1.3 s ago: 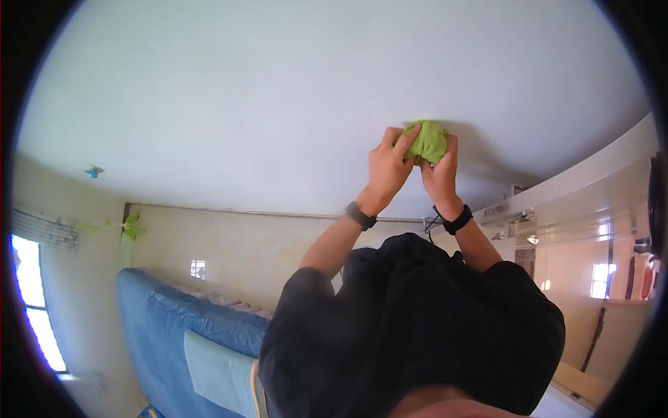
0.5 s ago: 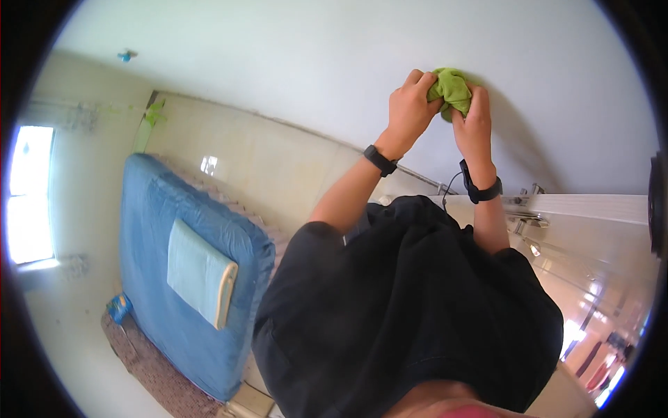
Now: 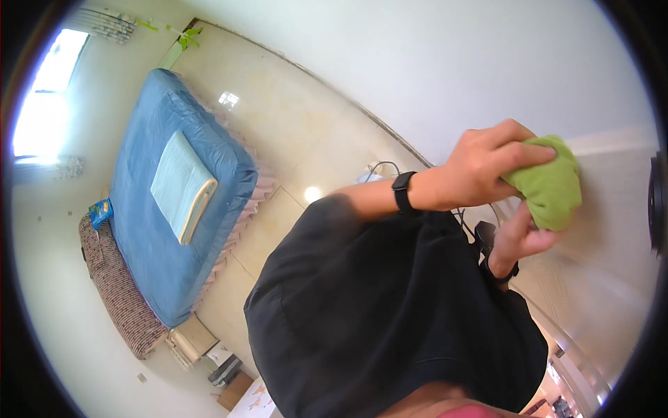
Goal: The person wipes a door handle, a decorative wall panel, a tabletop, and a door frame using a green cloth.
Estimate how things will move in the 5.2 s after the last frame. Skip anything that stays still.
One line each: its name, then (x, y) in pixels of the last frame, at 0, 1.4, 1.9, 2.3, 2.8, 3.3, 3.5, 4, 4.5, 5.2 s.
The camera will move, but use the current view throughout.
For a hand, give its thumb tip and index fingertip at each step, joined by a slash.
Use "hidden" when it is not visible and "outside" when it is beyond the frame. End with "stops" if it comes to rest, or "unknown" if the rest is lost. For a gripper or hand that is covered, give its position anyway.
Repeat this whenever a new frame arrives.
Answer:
green cloth: (549, 183) (492, 197) (276, 194) (202, 236) (199, 251) (196, 227) (191, 236) (175, 193) (166, 188) (172, 235)
left hand: (536, 173)/(550, 151) (476, 207)/(481, 187) (277, 209)/(265, 178) (197, 231)/(198, 226) (193, 247)/(191, 244) (187, 221)/(195, 218) (181, 231)/(188, 230) (167, 187)/(174, 182) (155, 187)/(161, 181) (164, 238)/(169, 234)
right hand: (528, 193)/(566, 187) (492, 207)/(506, 191) (293, 205)/(281, 185) (214, 239)/(198, 235) (196, 197)/(191, 189) (201, 184)/(195, 177) (200, 154)/(196, 144) (185, 162)/(180, 155) (174, 161)/(169, 153) (196, 145)/(199, 133)

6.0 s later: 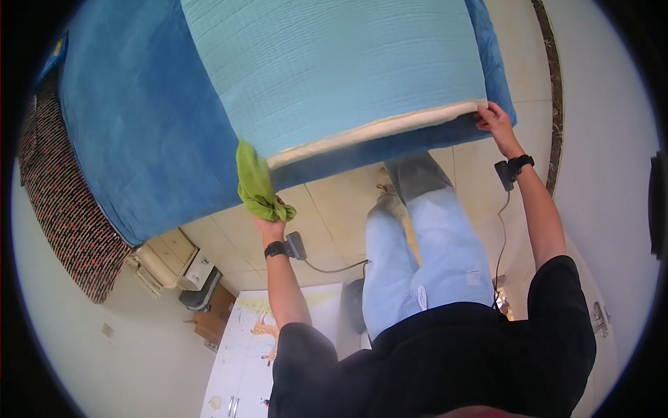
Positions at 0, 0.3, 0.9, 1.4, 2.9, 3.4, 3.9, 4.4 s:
green cloth: (259, 186) (319, 223) (513, 330) (560, 339) (573, 340) (562, 362) (558, 344) (556, 353)
left hand: (253, 198)/(264, 190) (305, 230)/(311, 219) (511, 336)/(530, 317) (555, 341)/(574, 337) (571, 336)/(577, 340) (563, 358)/(566, 364) (559, 344)/(563, 345) (557, 351)/(561, 354)
right hand: (481, 106)/(477, 103) (470, 201)/(469, 187) (506, 329)/(528, 324) (556, 338)/(569, 335) (569, 339)/(575, 343) (559, 360)/(563, 362) (554, 341)/(559, 343) (553, 351)/(559, 353)

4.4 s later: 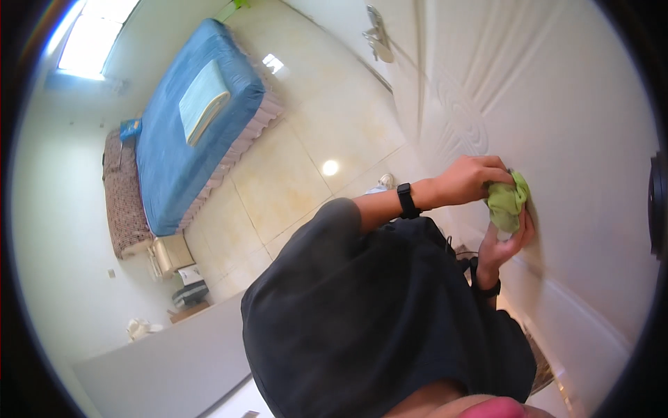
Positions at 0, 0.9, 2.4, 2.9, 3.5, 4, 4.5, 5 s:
green cloth: (507, 202) (536, 267) (522, 315) (528, 356) (568, 371) (557, 370) (571, 345) (613, 327)
left hand: (494, 192)/(511, 184) (527, 260)/(546, 253) (510, 317)/(521, 306) (519, 357)/(530, 352) (561, 369)/(572, 374) (553, 365)/(552, 370) (562, 350)/(570, 350) (609, 327)/(609, 333)
right hand: (498, 210)/(524, 200) (529, 277)/(550, 272) (522, 323)/(534, 314) (526, 358)/(542, 358) (568, 366)/(581, 367) (563, 364)/(573, 365) (574, 337)/(584, 334) (614, 317)/(628, 315)

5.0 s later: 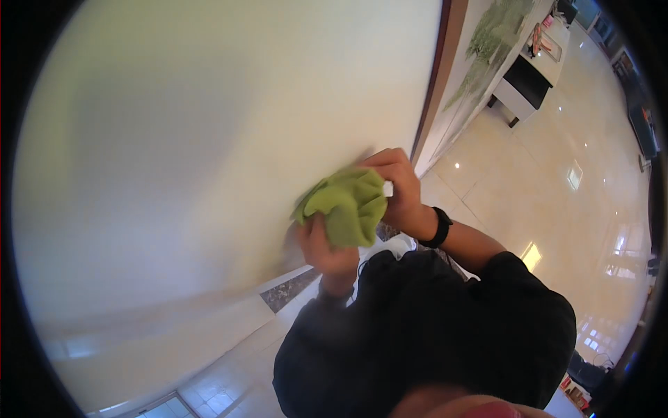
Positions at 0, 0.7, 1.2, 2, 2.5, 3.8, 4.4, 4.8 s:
green cloth: (347, 205) (465, 85) (473, 48) (468, 58) (479, 72) (508, 32) (534, 11) (528, 27)
left hand: (346, 209)/(311, 206) (456, 100)/(456, 72) (472, 63)/(464, 42) (459, 70)/(452, 51) (472, 85)/(469, 63) (503, 37)/(503, 21) (530, 16)/(531, 2) (528, 36)/(529, 20)
right hand: (360, 193)/(354, 165) (458, 84)/(471, 69) (481, 51)/(485, 33) (480, 55)/(481, 38) (481, 68)/(479, 52) (508, 34)/(507, 20) (530, 10)/(532, 5) (525, 29)/(527, 26)

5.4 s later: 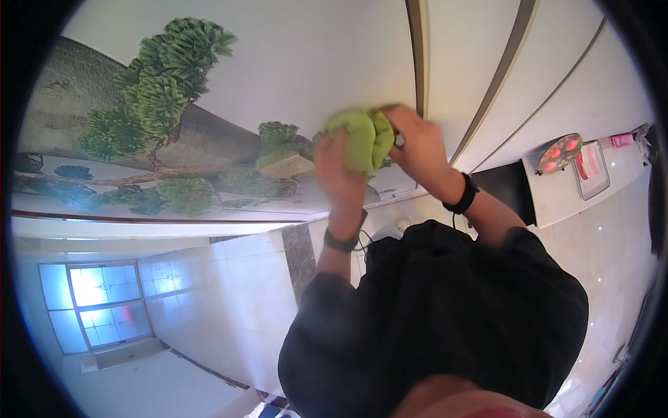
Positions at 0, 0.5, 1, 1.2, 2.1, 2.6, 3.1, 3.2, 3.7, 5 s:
green cloth: (361, 139) (410, 149) (484, 122) (514, 106) (444, 188) (464, 250) (507, 256) (511, 250) (508, 230) (492, 229)
left hand: (352, 151)/(343, 126) (391, 162)/(397, 140) (463, 137)/(473, 111) (492, 121)/(502, 94) (448, 199)/(439, 183) (474, 262)/(465, 248) (503, 268)/(501, 255) (507, 261)/(506, 248) (508, 240)/(507, 227) (483, 237)/(485, 231)
right hand: (386, 136)/(385, 115) (429, 147)/(428, 134) (495, 125)/(500, 104) (517, 107)/(526, 93) (452, 192)/(455, 184) (473, 251)/(469, 241) (517, 267)/(515, 247) (518, 264)/(518, 240) (514, 241)/(512, 225) (493, 234)/(492, 227)

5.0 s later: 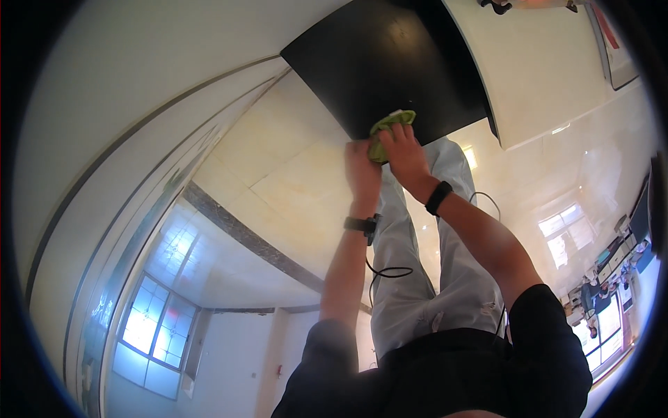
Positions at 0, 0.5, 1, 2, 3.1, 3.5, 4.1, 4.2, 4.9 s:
green cloth: (388, 133) (415, 73) (390, 122) (405, 124) (425, 152) (463, 146) (546, 40) (559, 57) (481, 70)
left hand: (373, 154)/(372, 141) (394, 91)/(394, 79) (376, 144)/(371, 129) (389, 143)/(387, 128) (416, 164)/(410, 152) (459, 167)/(447, 145) (541, 54)/(533, 34) (556, 71)/(550, 52) (472, 89)/(464, 68)
right hand: (390, 146)/(384, 134) (417, 95)/(411, 72) (395, 135)/(384, 118) (412, 136)/(403, 120) (434, 158)/(422, 140) (480, 164)/(465, 135) (554, 59)/(556, 30) (565, 75)/(568, 47) (496, 80)/(493, 50)

